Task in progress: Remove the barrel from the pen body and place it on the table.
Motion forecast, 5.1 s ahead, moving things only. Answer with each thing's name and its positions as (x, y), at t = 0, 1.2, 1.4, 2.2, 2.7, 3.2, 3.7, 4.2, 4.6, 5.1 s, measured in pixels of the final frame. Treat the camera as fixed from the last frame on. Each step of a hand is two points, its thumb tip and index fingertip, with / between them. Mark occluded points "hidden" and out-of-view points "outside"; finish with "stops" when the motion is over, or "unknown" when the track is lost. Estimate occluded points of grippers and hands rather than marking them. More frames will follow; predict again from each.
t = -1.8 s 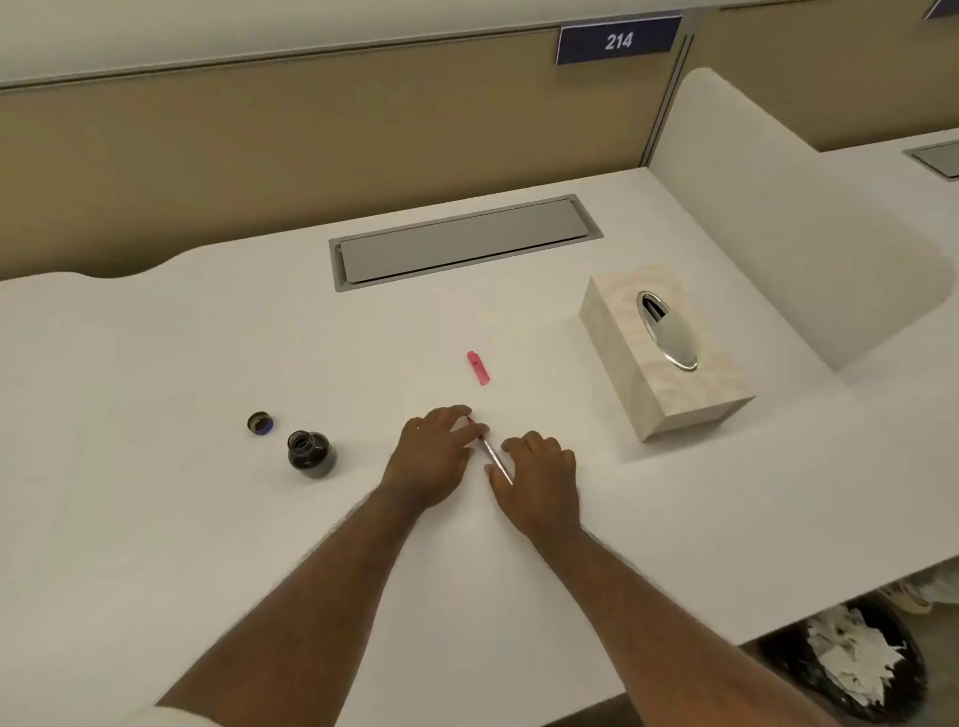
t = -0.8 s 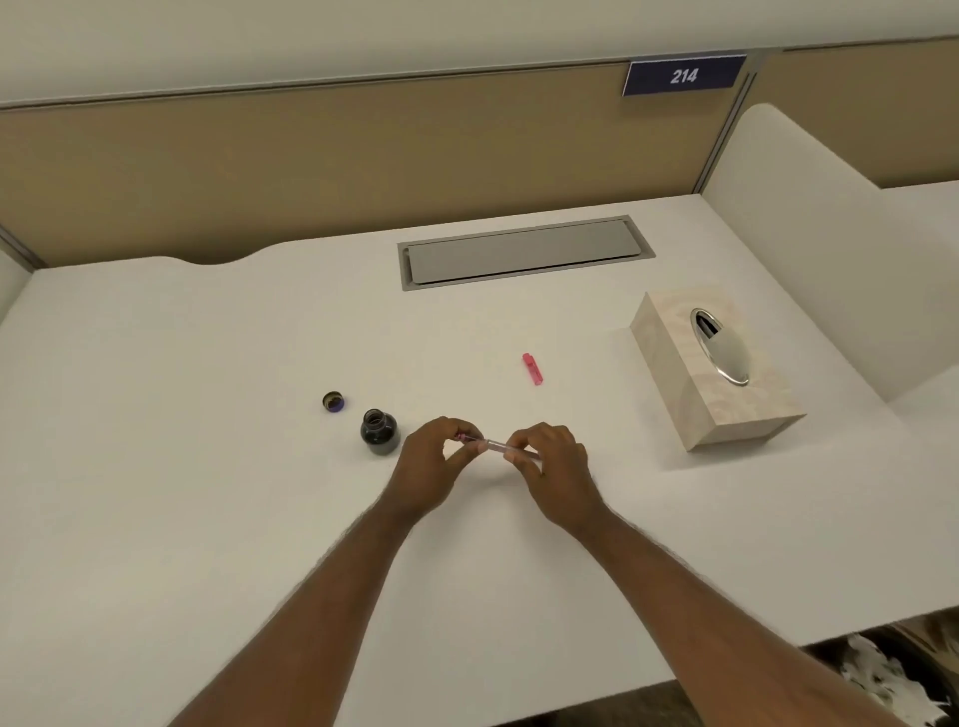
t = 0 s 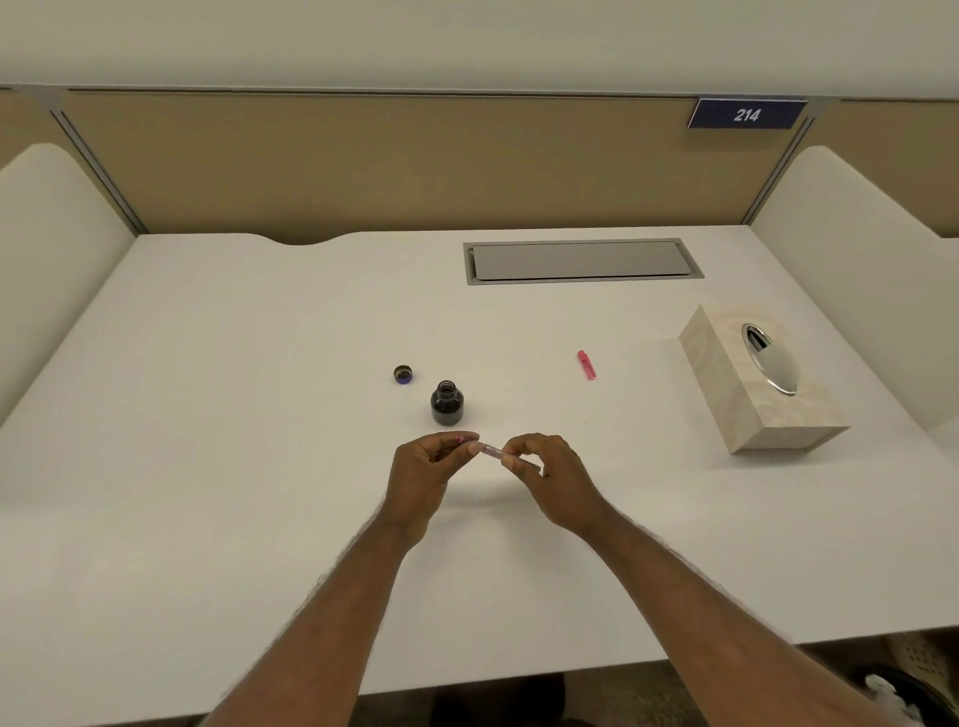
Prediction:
pen body with pink nib section and red-ended converter: (477, 445) (447, 442) (446, 441) (441, 442) (465, 432) (519, 421) (537, 420) (539, 414) (540, 417) (531, 418)
translucent pink-silver pen barrel: (503, 456) (476, 455) (477, 457) (469, 456) (490, 446) (547, 434) (567, 432) (564, 428) (564, 432) (554, 433)
left hand: (479, 445)/(477, 440) (444, 428)/(445, 437) (444, 429)/(446, 436) (439, 428)/(442, 441) (465, 418)/(471, 431) (516, 406)/(520, 421) (536, 405)/(537, 420) (537, 400)/(540, 415) (538, 402)/(541, 417) (530, 404)/(534, 418)
right hand: (503, 457)/(504, 463) (481, 462)/(478, 471) (481, 463)/(479, 470) (476, 454)/(475, 465) (502, 448)/(497, 459) (561, 427)/(550, 445) (578, 430)/(572, 441) (575, 430)/(570, 434) (573, 435)/(566, 441) (564, 437)/(560, 435)

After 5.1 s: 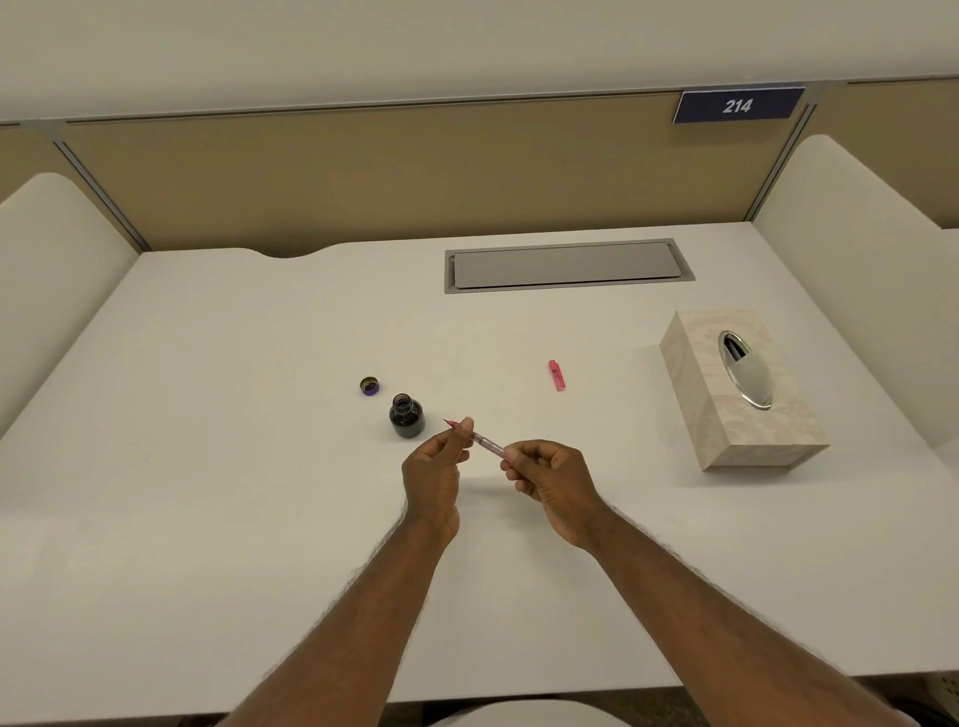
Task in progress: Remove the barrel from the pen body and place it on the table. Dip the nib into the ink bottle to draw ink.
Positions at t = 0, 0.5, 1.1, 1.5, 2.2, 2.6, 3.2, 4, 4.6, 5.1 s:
pen body with pink nib section and red-ended converter: (472, 435) (465, 437) (460, 438) (460, 435) (437, 440) (428, 468) (439, 467) (445, 450) (428, 389) (412, 376)
translucent pink-silver pen barrel: (498, 450) (493, 453) (484, 453) (481, 452) (520, 450) (543, 422) (546, 433) (543, 448) stops
left hand: (471, 421)/(477, 435) (462, 423)/(469, 436) (459, 423)/(464, 436) (461, 421)/(461, 434) (424, 418)/(426, 435) (416, 445)/(419, 459) (427, 442)/(432, 456) (434, 428)/(437, 445) (403, 400)/(389, 382) (403, 398)/(400, 386)
right hand: (506, 455)/(504, 452) (498, 459)/(498, 454) (492, 457)/(488, 456) (486, 458)/(482, 456) (531, 458)/(528, 458) (548, 429)/(555, 432) (541, 438)/(560, 429) (458, 464)/(463, 461) (441, 391)/(440, 393) (427, 373)/(423, 377)

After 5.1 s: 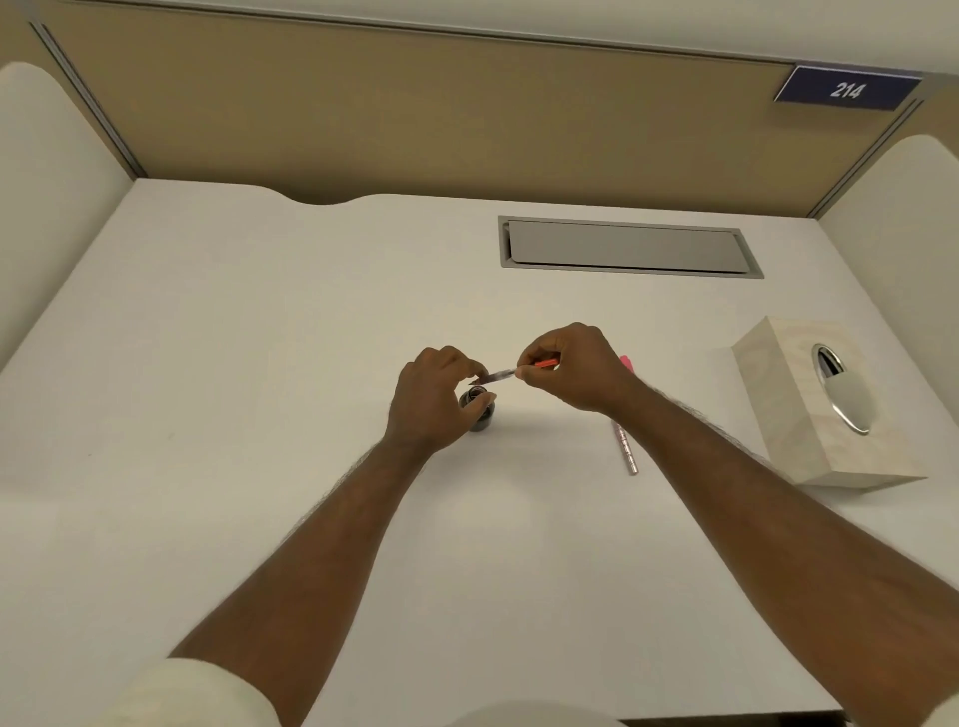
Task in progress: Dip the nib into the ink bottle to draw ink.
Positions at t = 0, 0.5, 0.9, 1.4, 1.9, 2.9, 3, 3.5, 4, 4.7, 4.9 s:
pen body with pink nib section and red-ended converter: (508, 373) (502, 377) (497, 381) stops
right hand: (526, 372)/(521, 376) (521, 371)/(517, 377) (509, 376)/(508, 380) (506, 375)/(505, 376) (502, 375)/(506, 372) (503, 364)/(516, 374) (503, 364)/(522, 384) (496, 356)/(539, 383) (510, 364)/(510, 366) stops

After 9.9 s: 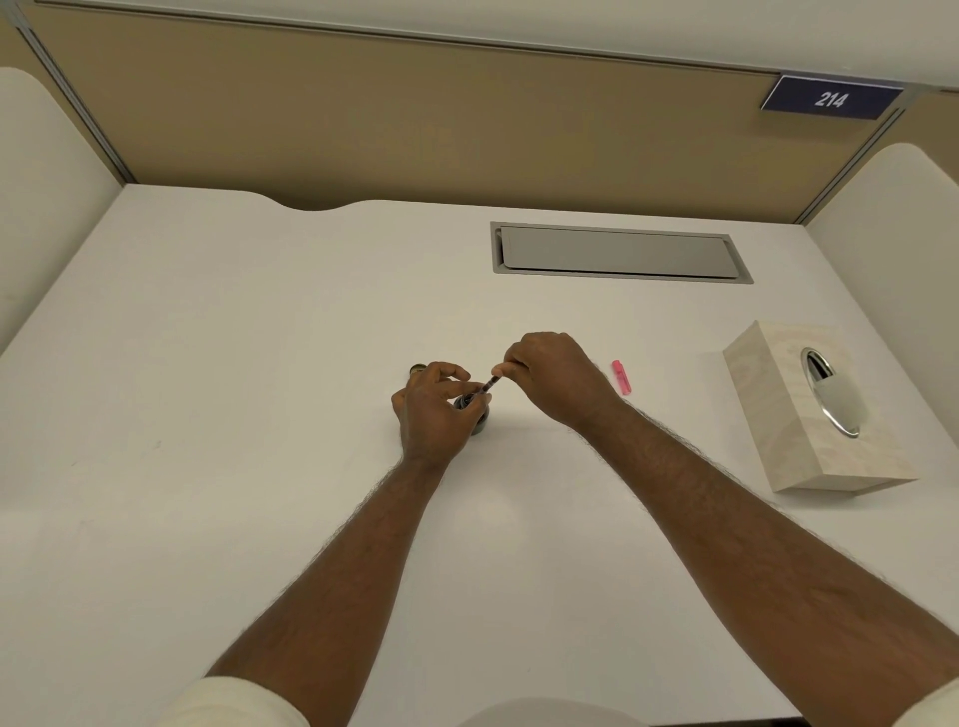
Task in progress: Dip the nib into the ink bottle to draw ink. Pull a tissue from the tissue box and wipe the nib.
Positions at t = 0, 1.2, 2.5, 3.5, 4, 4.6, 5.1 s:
pen body with pink nib section and red-ended converter: (489, 384) (490, 383) (512, 385) (591, 396) (598, 408) (613, 411) (618, 432)
left hand: (485, 396)/(484, 390) (486, 396)/(485, 391) (482, 407)/(470, 386) (585, 388)/(594, 390) (602, 396)/(595, 402) (617, 399)/(610, 409) (621, 419)/(613, 427)
right hand: (498, 362)/(504, 367) (504, 359)/(508, 370) (547, 372)/(547, 376) (626, 415)/(617, 429) (622, 437)/(605, 449) (799, 374)/(793, 376) (853, 399)/(868, 400)

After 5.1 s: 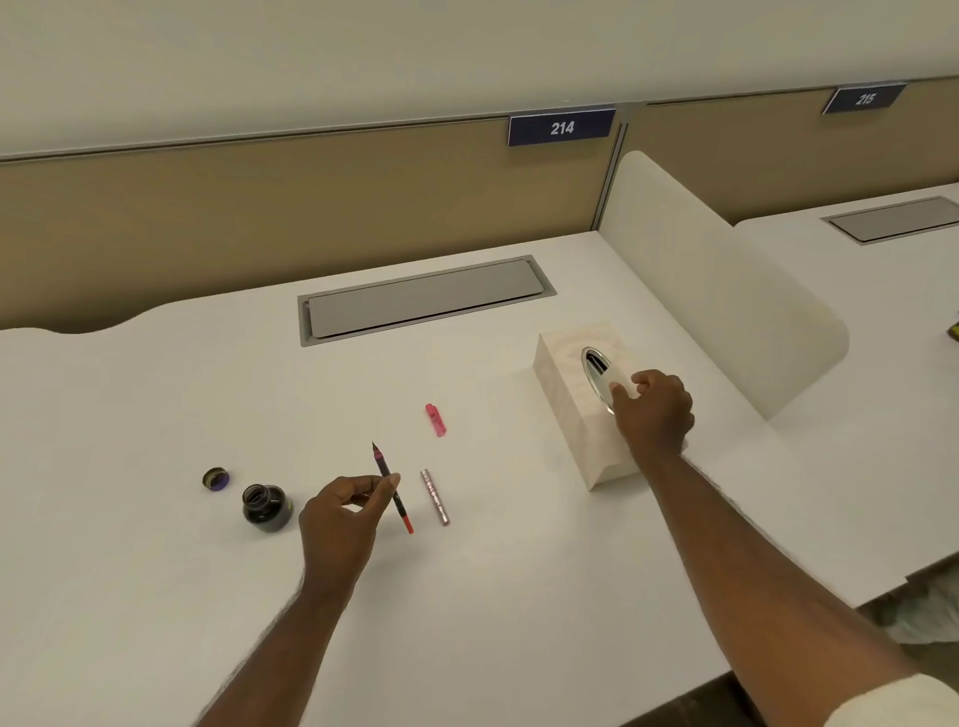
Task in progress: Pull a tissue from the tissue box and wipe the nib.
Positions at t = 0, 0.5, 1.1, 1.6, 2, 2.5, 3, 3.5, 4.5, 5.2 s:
pen body with pink nib section and red-ended converter: (393, 489) (386, 496) (387, 497) (373, 498) (386, 507) (352, 510) (331, 507) (339, 511) (329, 480) (335, 469)
white tissue: (614, 381) (614, 384) (631, 332) (479, 392) (397, 453) (364, 465) (361, 468) (352, 476) (326, 443) (324, 442)
left hand: (392, 476)/(387, 485) (386, 483)/(381, 493) (385, 483)/(382, 495) (371, 483)/(367, 494) (382, 493)/(376, 498) (349, 495)/(343, 498) (322, 492)/(321, 498) (336, 498)/(336, 505) (322, 468)/(327, 475) (317, 468)/(314, 451)
right hand: (618, 387)/(634, 385) (625, 392)/(625, 395) (658, 324)/(658, 330) (508, 389)/(502, 395) (418, 456)/(410, 458) (388, 464)/(375, 467) (383, 454)/(371, 453) (352, 449)/(348, 456) (330, 492)/(333, 477) (346, 487)/(344, 478)

